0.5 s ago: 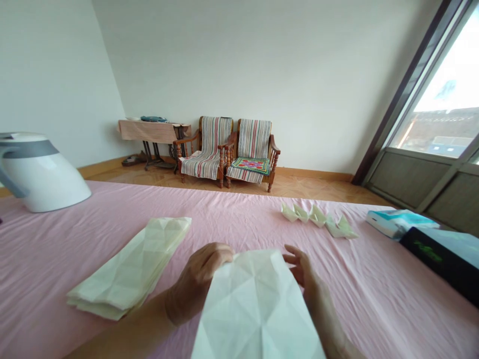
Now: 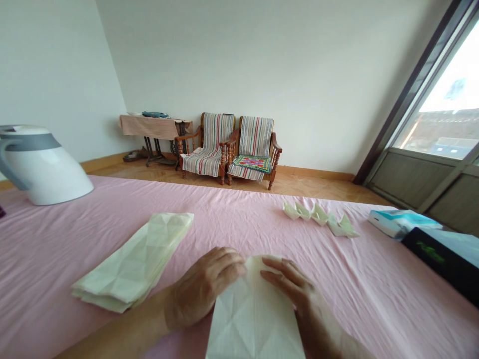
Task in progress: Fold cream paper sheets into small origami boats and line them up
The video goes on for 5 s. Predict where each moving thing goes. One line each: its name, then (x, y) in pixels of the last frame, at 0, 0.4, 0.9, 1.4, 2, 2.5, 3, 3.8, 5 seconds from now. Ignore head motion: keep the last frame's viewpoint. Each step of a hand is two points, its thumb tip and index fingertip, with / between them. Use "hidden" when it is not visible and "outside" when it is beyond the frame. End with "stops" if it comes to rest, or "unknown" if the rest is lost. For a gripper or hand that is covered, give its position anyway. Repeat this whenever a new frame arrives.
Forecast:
creased cream paper sheet: (254, 311) (256, 290) (250, 297) (252, 271) (252, 273) (250, 275) (250, 273) (249, 264) (251, 270)
left hand: (240, 278)/(251, 276) (224, 293)/(243, 286) (233, 293)/(236, 301) (225, 276)/(236, 257) (223, 279)/(234, 249) (222, 280)/(236, 276) (223, 277)/(242, 268) (228, 282)/(247, 269) (237, 300)/(245, 298)
right hand: (276, 289)/(262, 279) (288, 285)/(270, 259) (271, 295)/(259, 288) (275, 277)/(273, 273) (275, 272)/(272, 254) (272, 276)/(268, 266) (271, 272)/(267, 266) (249, 303)/(238, 282) (284, 303)/(265, 273)

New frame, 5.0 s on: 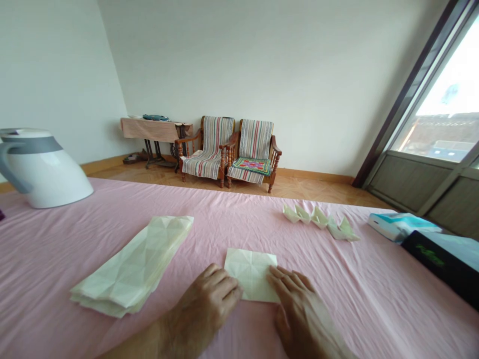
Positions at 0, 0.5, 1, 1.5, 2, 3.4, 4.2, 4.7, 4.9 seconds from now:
creased cream paper sheet: (251, 274) (252, 280) (250, 293) (252, 279) (251, 279) (250, 278) (243, 277) (250, 280) (252, 279)
left hand: (237, 304)/(245, 303) (243, 307)/(243, 313) (227, 294)/(234, 309) (225, 288)/(235, 255) (229, 290)/(241, 295) (230, 287)/(241, 284) (230, 285)/(244, 280) (225, 288)/(239, 283) (227, 286)/(242, 276)
right hand: (284, 308)/(265, 277) (273, 305)/(265, 318) (266, 314)/(261, 311) (265, 284)/(262, 276) (264, 279)/(268, 260) (246, 329)/(245, 290) (237, 323)/(243, 273) (252, 301)/(262, 265) (261, 293)/(265, 263)

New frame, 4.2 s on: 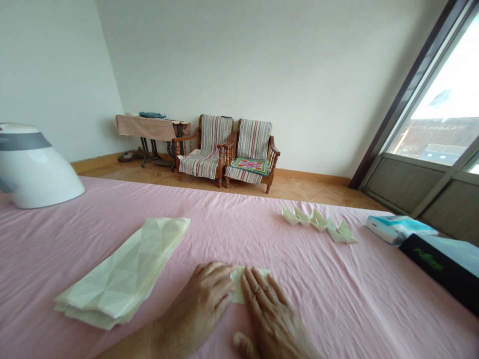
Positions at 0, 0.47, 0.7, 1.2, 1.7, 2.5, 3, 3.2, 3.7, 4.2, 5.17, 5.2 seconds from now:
creased cream paper sheet: (241, 283) (249, 286) (251, 285) (248, 281) (250, 285) (248, 285) (251, 298) (251, 297) (248, 291) stops
left hand: (228, 291)/(243, 286) (222, 294)/(237, 289) (225, 292)/(241, 282) (222, 294)/(241, 276) (231, 297)/(240, 268) (231, 323)/(252, 297) (240, 321)/(248, 329) (239, 327)/(248, 340) (238, 346)/(240, 357) (238, 344)/(241, 357) (239, 344)/(258, 345) (239, 343)/(257, 346)
right hand: (234, 332)/(241, 278) (251, 308)/(261, 270) (260, 299)/(264, 267) (250, 319)/(242, 302) (267, 303)/(261, 292) (268, 308)/(254, 306) (273, 298)/(260, 306) (267, 307)/(258, 317) (264, 301)/(269, 307) (267, 294)/(271, 301) (272, 291)/(271, 290) (273, 291)/(269, 287)

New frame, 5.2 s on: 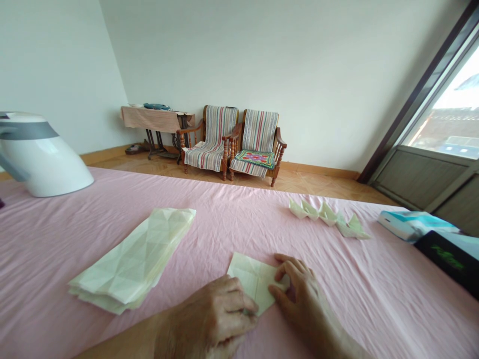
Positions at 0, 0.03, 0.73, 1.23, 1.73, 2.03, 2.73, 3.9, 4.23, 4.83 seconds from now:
creased cream paper sheet: (257, 281) (257, 281) (258, 284) (258, 284) (260, 290) stops
left hand: (246, 334)/(265, 337) (246, 334)/(264, 337) (230, 326)/(261, 316) (244, 308)/(252, 317) (254, 316)/(250, 316) (252, 312)/(243, 309) (251, 312)/(242, 305) (249, 291)/(245, 284) (251, 294)/(245, 301) (244, 317)/(262, 309)
right hand: (278, 283)/(277, 282) (279, 283)/(276, 280) (280, 317)/(262, 303) (278, 316)/(259, 303) (271, 322)/(254, 325) (272, 322)/(255, 327) (268, 342)/(252, 330) (265, 351)/(254, 332) (268, 342)/(253, 327) (281, 337)/(266, 306)

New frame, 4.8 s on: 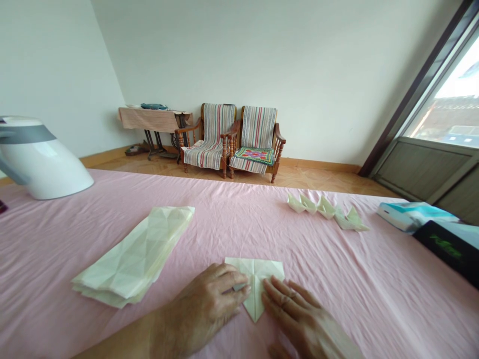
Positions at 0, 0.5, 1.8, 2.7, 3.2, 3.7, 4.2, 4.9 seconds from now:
left hand: (242, 308)/(258, 301) (244, 307)/(263, 299) (248, 335)/(261, 300) (245, 344)/(262, 302) (241, 338)/(263, 302) (237, 281)/(252, 261) (239, 274)/(249, 275) (235, 273)/(247, 285)
right hand: (278, 326)/(262, 298) (273, 329)/(256, 297) (265, 335)/(264, 350) (274, 279)/(268, 254) (266, 279)/(255, 284) (268, 281)/(252, 276) (274, 277)/(260, 266) (277, 283)/(258, 279)

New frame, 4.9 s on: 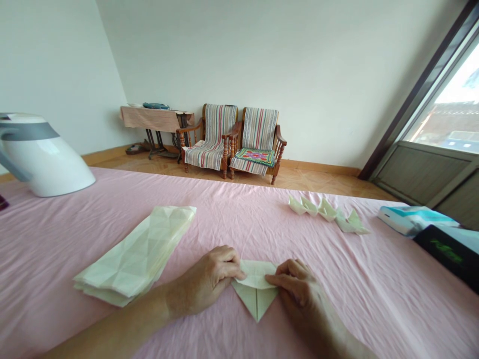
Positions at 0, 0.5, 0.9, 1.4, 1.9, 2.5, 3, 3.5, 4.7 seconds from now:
left hand: (237, 273)/(249, 286) (223, 289)/(236, 298) (243, 283)/(237, 295) (241, 284)/(242, 295) (235, 279)/(228, 286) (233, 278)/(235, 264) (236, 266)/(229, 277) (230, 281)/(248, 284) (237, 292)/(233, 301)
right hand: (279, 285)/(260, 280) (290, 288)/(272, 289) (279, 291)/(259, 280) (261, 298)/(249, 282) (280, 285)/(275, 294) (283, 280)/(279, 262) (283, 281)/(280, 252) (300, 292)/(282, 285) (280, 290)/(271, 294)

